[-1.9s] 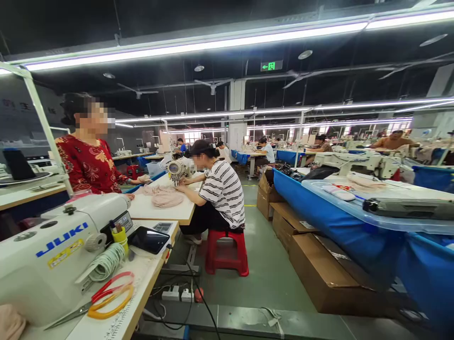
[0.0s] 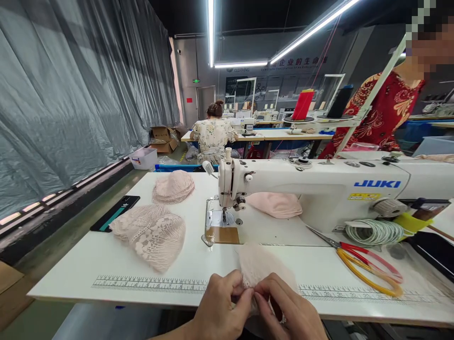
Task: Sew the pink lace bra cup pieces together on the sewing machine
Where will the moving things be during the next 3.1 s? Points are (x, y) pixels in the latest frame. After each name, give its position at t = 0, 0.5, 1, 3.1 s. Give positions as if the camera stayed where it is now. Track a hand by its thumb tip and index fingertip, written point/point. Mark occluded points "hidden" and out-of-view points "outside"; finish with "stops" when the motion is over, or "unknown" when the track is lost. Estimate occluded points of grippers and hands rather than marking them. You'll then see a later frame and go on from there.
pink lace bra cup with mesh lining: (262, 274) (268, 287) (262, 282) (255, 277)
left hand: (249, 289)/(237, 301) (247, 283)/(232, 289) (252, 265)/(245, 272) (244, 273)/(236, 274)

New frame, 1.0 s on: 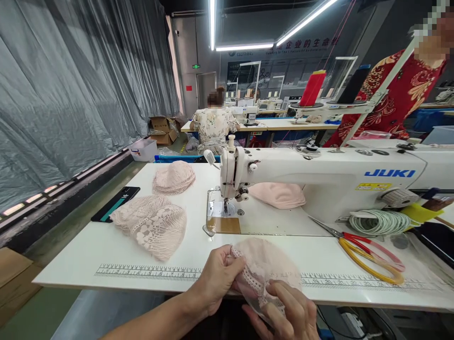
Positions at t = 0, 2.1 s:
left hand: (254, 256)/(246, 262) (245, 262)/(237, 263)
right hand: (258, 301)/(260, 304) (269, 264)/(258, 264)

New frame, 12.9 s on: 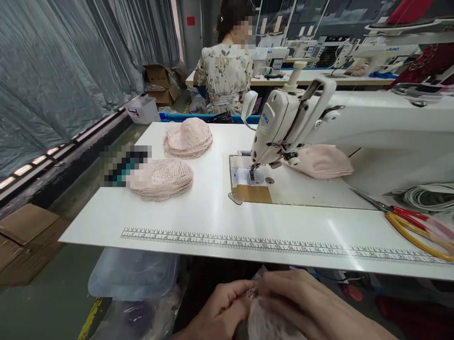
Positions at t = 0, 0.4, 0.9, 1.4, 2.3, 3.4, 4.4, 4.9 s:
pink lace bra cup with mesh lining: (264, 316) (265, 324) (264, 320) (262, 313) (259, 326) (247, 335) (248, 328) (254, 334)
pink floral lace bra cup: (268, 321) (266, 331) (264, 324) (259, 317) (252, 331) (245, 338) (246, 333) (251, 339)
left hand: (260, 295)/(270, 293) (284, 328)/(283, 306) (279, 330)/(277, 310) (271, 315)/(268, 308) (255, 314)/(244, 326) outside/(248, 328) (242, 332)/(245, 322) outside/(254, 335)

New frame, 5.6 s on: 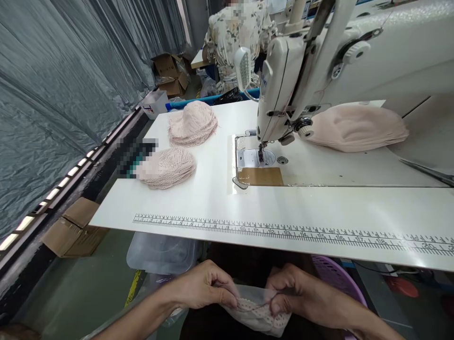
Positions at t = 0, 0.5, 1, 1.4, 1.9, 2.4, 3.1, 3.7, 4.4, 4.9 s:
pink lace bra cup with mesh lining: (257, 310) (250, 309) (226, 264) (237, 298) (244, 306) (251, 308) (250, 305) (246, 316) (247, 321) (247, 315)
pink floral lace bra cup: (257, 314) (250, 314) (226, 264) (240, 297) (246, 306) (252, 310) (250, 307) (246, 319) (247, 324) (248, 316)
left hand: (243, 306)/(243, 306) (232, 307)/(232, 310) (234, 256)/(234, 262) (221, 284)/(218, 268) (239, 292)/(234, 305) (247, 320)/(243, 315) (234, 313)/(241, 307) (239, 298)/(247, 310) (231, 317)/(242, 317) (226, 337)/(247, 308)
right hand: (267, 309)/(268, 319) (266, 321)/(269, 323) (233, 301)/(228, 271) (243, 295)/(243, 307) (255, 301)/(264, 321) (262, 305)/(263, 324) (257, 297)/(272, 321) (255, 314)/(259, 322) (256, 312)/(261, 323) (251, 307)/(262, 322)

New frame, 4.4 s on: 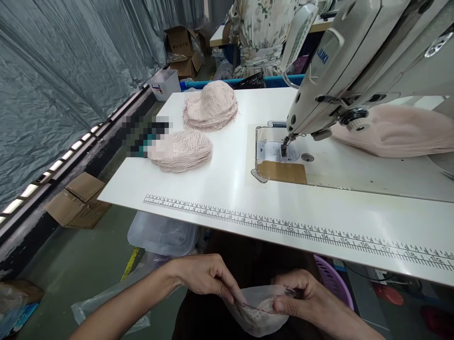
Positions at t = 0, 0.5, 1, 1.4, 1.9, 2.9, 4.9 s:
pink lace bra cup with mesh lining: (260, 311) (259, 305) (260, 305) (258, 304) (266, 304) (265, 312) (238, 264)
pink floral lace bra cup: (260, 314) (260, 307) (262, 307) (258, 307) (266, 306) (265, 314) (238, 266)
left hand: (245, 306)/(253, 306) (239, 324)/(257, 298) (249, 310)/(257, 304) (237, 302)/(252, 302) (263, 314)/(257, 302) (269, 318)/(255, 309) (219, 280)/(227, 278)
right hand: (270, 304)/(272, 314) (265, 299)/(273, 313) (275, 306)/(284, 318) (267, 306)/(278, 313) (269, 305)/(268, 304) (266, 304)/(275, 316) unknown

